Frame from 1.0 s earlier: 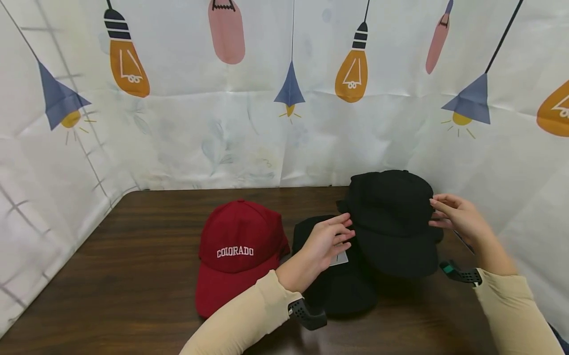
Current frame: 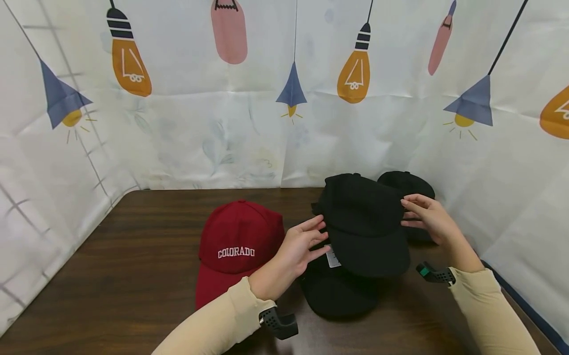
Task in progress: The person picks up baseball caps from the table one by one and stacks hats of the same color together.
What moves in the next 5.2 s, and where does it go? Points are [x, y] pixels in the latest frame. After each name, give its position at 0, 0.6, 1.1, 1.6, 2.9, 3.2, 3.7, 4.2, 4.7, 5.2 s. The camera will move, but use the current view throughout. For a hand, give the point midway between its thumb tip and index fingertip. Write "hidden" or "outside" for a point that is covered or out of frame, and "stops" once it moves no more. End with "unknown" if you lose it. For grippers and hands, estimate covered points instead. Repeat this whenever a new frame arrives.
plain black baseball cap: [363, 223] [346, 220] [338, 226] [334, 230] [336, 241] [336, 245] [336, 248] [335, 251] stops
left hand: [315, 226] [297, 224] [291, 233] [289, 236] [289, 251] [289, 254] stops
right hand: [395, 203] [382, 205] [371, 213] [365, 219] [361, 230] [362, 234] [361, 239] stops

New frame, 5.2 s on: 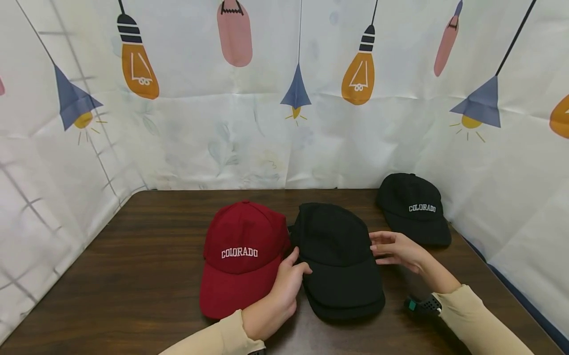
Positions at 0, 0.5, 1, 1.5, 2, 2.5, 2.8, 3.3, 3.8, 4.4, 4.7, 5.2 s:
plain black baseball cap: [338, 254] [337, 254] [337, 255] [337, 255] [328, 230] stops
left hand: [295, 259] [293, 261] [297, 275] [299, 277] [291, 271] [282, 257] [290, 234] [323, 209] [362, 204] [389, 208] [393, 210] [391, 212]
right hand: [363, 244] [366, 244] [365, 249] [365, 252] [367, 252] [375, 243] [380, 233] [399, 212] [421, 201] [438, 203] [441, 208] [442, 219]

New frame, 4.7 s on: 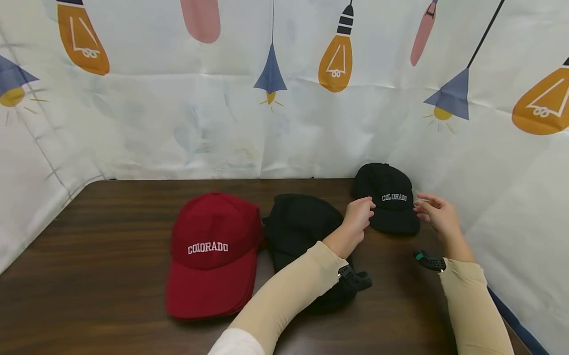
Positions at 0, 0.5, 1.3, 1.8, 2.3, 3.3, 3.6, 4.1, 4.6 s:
black COLORADO baseball cap: [388, 198] [388, 198] [389, 196] [391, 195] [394, 188] [396, 182] [395, 180] [385, 182] [373, 178]
left hand: [368, 202] [365, 204] [345, 205] [349, 208] [354, 201] [354, 196] [352, 196] [344, 199] [332, 195]
right hand: [413, 199] [412, 209] [411, 208] [414, 205] [416, 199] [417, 193] [417, 192] [413, 193] [404, 190]

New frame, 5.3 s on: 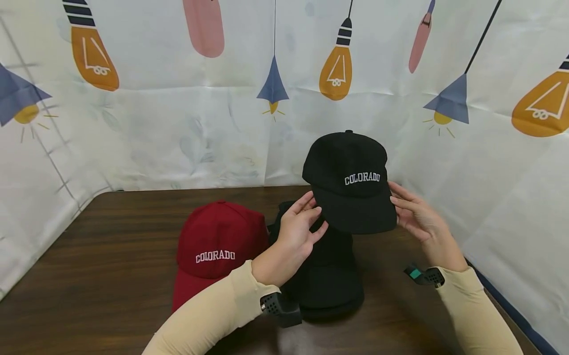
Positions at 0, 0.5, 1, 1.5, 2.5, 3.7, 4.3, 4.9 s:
black COLORADO baseball cap: [350, 181] [328, 182] [315, 191] [310, 197] [310, 208] [313, 226] [313, 233] [314, 240]
left hand: [309, 199] [286, 201] [274, 211] [268, 219] [270, 232] [271, 250] [271, 257] [272, 261]
right hand: [385, 191] [362, 191] [348, 198] [341, 205] [342, 211] [344, 229] [342, 235] [343, 240]

